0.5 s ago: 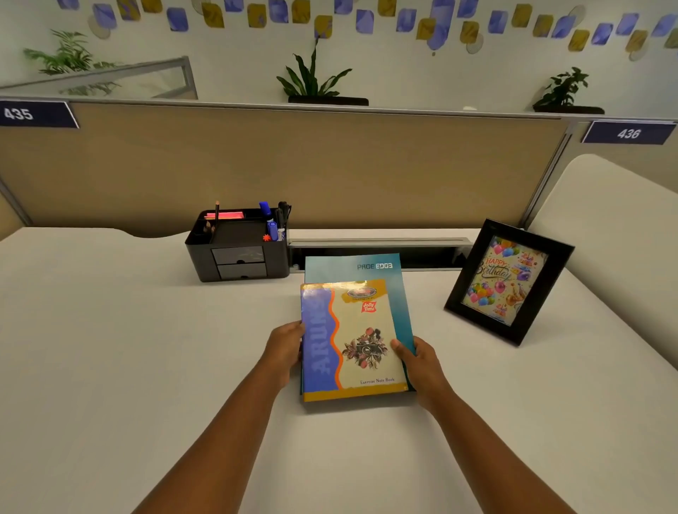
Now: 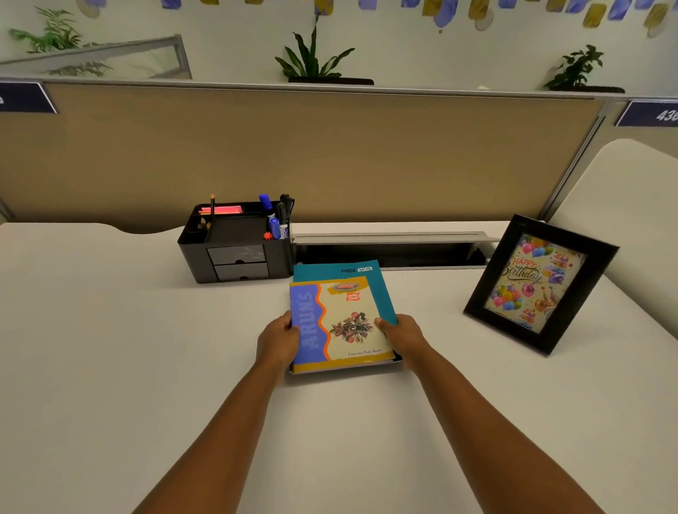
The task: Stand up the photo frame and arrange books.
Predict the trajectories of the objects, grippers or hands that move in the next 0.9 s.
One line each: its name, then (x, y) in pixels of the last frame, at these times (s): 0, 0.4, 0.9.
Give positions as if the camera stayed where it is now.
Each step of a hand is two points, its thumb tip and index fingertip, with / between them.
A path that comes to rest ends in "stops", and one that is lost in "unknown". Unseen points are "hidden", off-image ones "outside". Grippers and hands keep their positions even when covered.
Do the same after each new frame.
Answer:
left hand: (297, 319)/(299, 317) (288, 311)/(288, 321) (286, 316)/(273, 303)

